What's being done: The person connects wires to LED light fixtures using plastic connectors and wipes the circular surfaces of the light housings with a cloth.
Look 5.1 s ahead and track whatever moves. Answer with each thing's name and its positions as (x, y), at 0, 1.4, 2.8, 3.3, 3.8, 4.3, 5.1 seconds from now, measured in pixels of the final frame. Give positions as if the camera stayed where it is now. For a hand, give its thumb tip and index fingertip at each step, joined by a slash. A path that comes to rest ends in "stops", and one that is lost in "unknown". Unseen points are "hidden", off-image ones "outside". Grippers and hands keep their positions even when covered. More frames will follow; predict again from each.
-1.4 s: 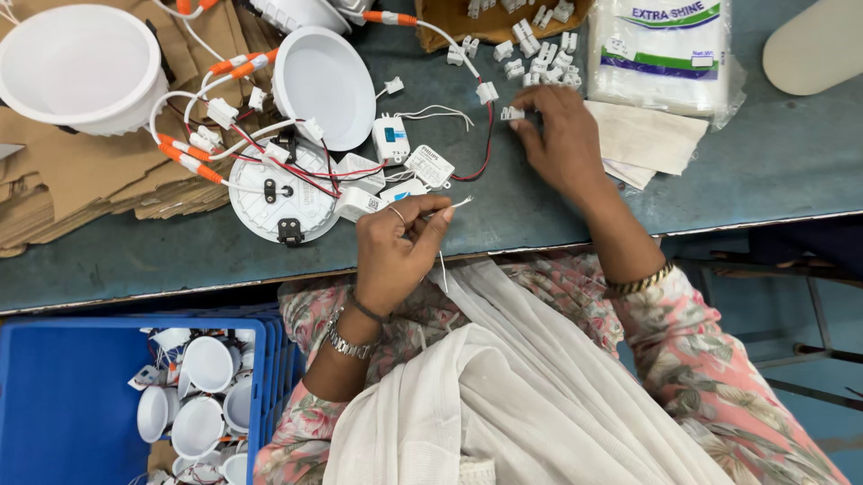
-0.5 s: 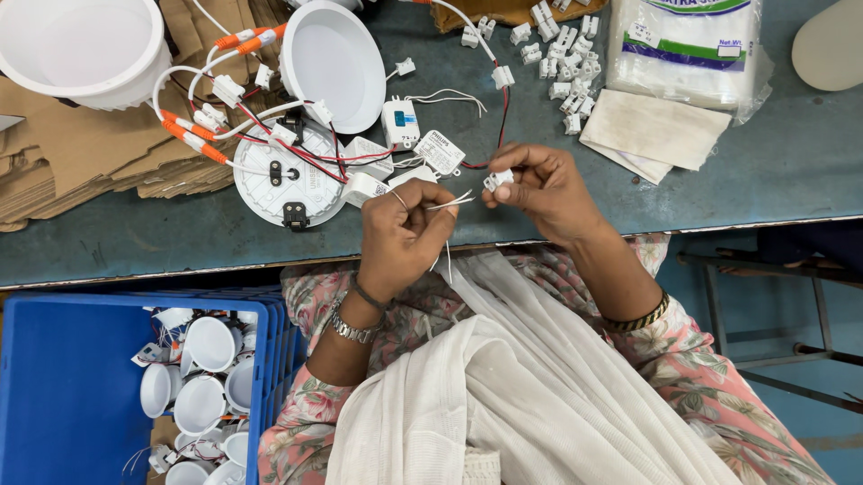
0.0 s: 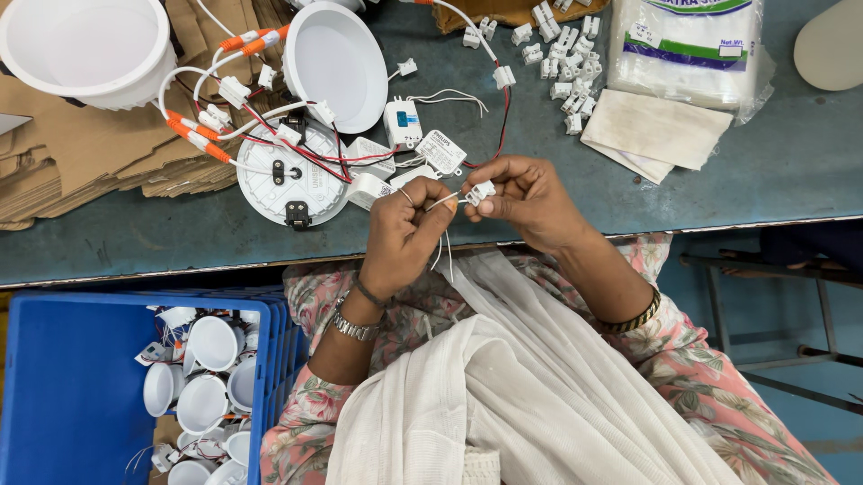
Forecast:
small white plastic connector: (480, 193) (488, 187) (482, 195) (485, 189) (488, 197) (489, 240) (489, 240)
white LED driver with wires: (402, 123) (402, 123) (402, 123) (402, 123) (402, 123) (407, 125) (407, 104)
left hand: (450, 204)/(448, 210) (465, 201)/(460, 182) (464, 195)/(461, 193) (467, 193)/(460, 194) (470, 202)/(465, 201) (431, 128)/(417, 104) (418, 123)/(397, 72)
right hand: (484, 204)/(475, 181) (486, 193)/(483, 175) (493, 197)/(484, 182) (486, 196)/(503, 171) (482, 204)/(489, 190) (519, 128)/(522, 122) (484, 169)/(480, 162)

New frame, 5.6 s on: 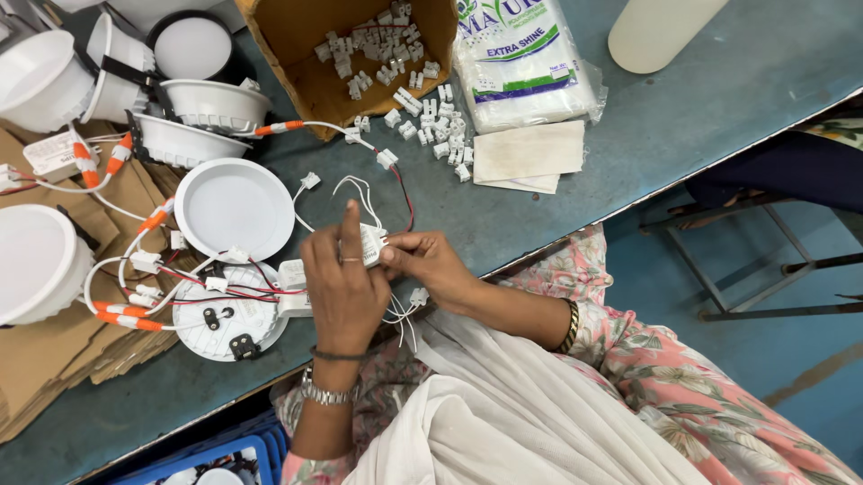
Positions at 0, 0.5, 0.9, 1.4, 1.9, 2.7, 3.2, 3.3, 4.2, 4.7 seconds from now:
white LED driver with wires: (369, 244) (379, 287) (382, 290) (379, 291) (382, 290) (357, 292) (340, 294) (339, 295) (333, 288) (331, 288)
left hand: (371, 258)/(353, 203) (399, 291)/(366, 248) (391, 294)/(380, 268) (387, 295)/(379, 269) (387, 295)/(383, 270) (414, 281)/(387, 250) (422, 232)/(430, 228) (420, 237)/(424, 232) (405, 261)/(407, 255) (405, 258)/(405, 249)
right hand: (386, 250)/(371, 250) (390, 259)/(381, 259) (393, 247)/(386, 251) (382, 258)/(373, 217) (392, 232)/(394, 191) (414, 202)/(417, 168) (432, 210)/(440, 172) (432, 212)/(438, 174) (420, 247)/(413, 226) (414, 251)/(407, 232)

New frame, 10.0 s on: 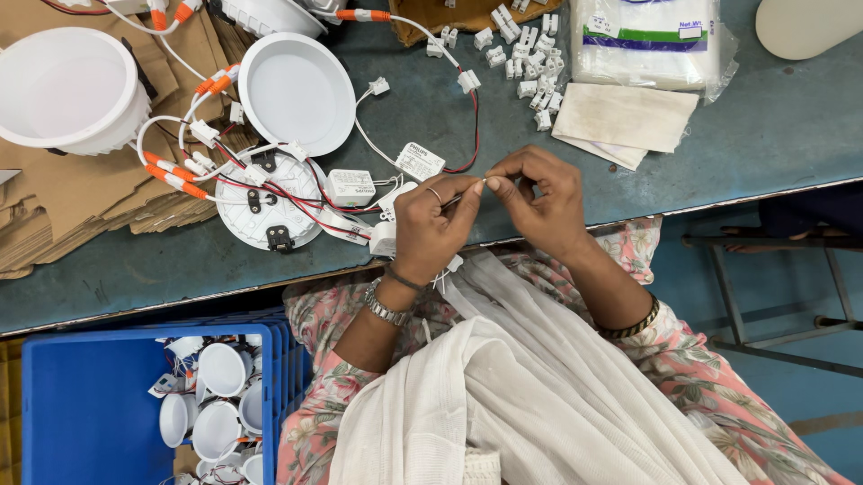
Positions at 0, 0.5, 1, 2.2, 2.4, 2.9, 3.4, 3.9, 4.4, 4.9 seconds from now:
right hand: (490, 176)/(496, 176) (497, 180)/(491, 171) (489, 185)/(486, 178) (491, 181)/(492, 177) (489, 183)/(490, 177) (498, 181)/(491, 189) (486, 180)/(485, 191) (497, 175)/(488, 185) (523, 136)/(527, 133) (524, 138)/(533, 119)

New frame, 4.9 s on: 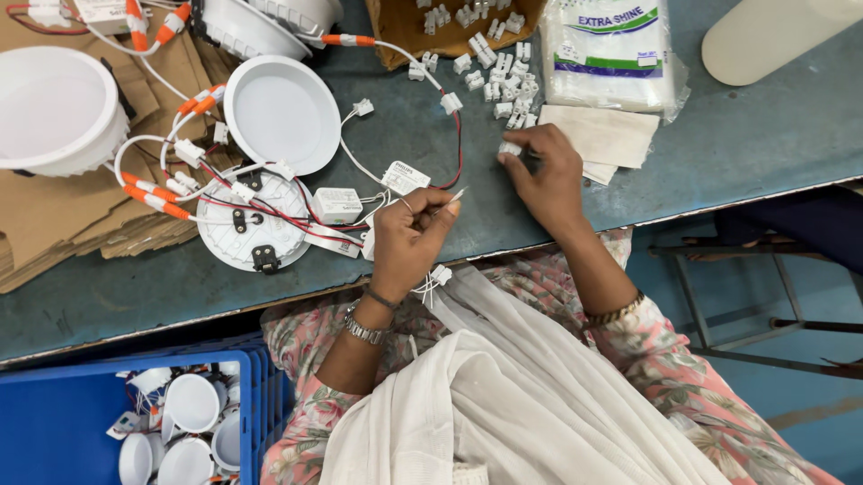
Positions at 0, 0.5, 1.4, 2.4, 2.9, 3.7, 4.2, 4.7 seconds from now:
small white plastic connector: (510, 150) (475, 195) (474, 197) (474, 198) (475, 201) (477, 198) (477, 203) (450, 186)
left hand: (455, 205)/(452, 198) (446, 214)/(442, 211) (455, 207)/(453, 209) (456, 205)/(458, 196) (456, 211)/(456, 207) (462, 212)/(460, 210) (452, 203)/(448, 191) (285, 219)/(276, 200)
right hand: (503, 156)/(511, 138) (481, 201)/(469, 181) (470, 210)/(477, 180) (481, 199)/(474, 187) (481, 203)/(475, 190) (476, 204)/(490, 181) (475, 206)/(472, 198) (459, 183)/(460, 180)

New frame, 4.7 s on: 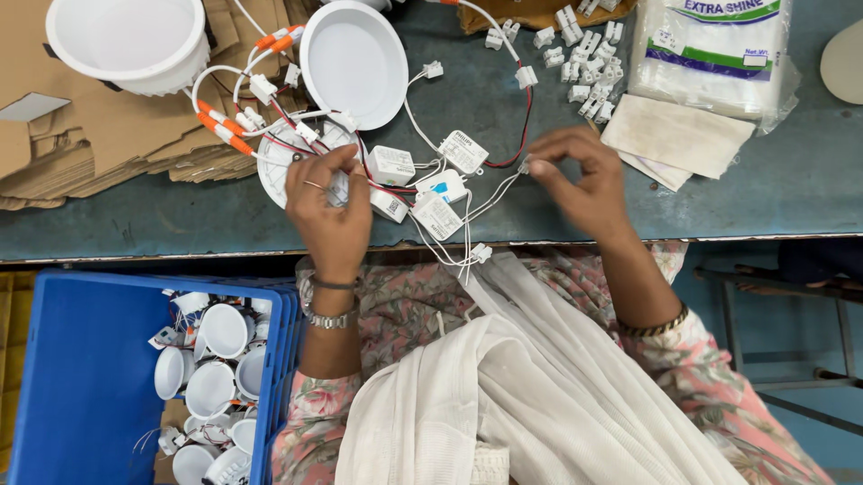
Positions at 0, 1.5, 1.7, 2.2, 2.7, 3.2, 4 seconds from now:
white LED driver with wires: (391, 164) (469, 171) (472, 171) (457, 179) (432, 180) stops
left hand: (356, 170)/(353, 149) (476, 191)/(487, 150) (478, 184)/(488, 148) (475, 197)/(475, 154) (524, 203)/(526, 190) (534, 203)/(529, 194) (522, 199)/(520, 186)
right hand: (533, 164)/(535, 161) (511, 181)/(496, 174) (520, 174)/(500, 169) (565, 188)/(558, 187) (533, 200)/(538, 194) (545, 197)/(542, 193) (551, 180)/(544, 186)

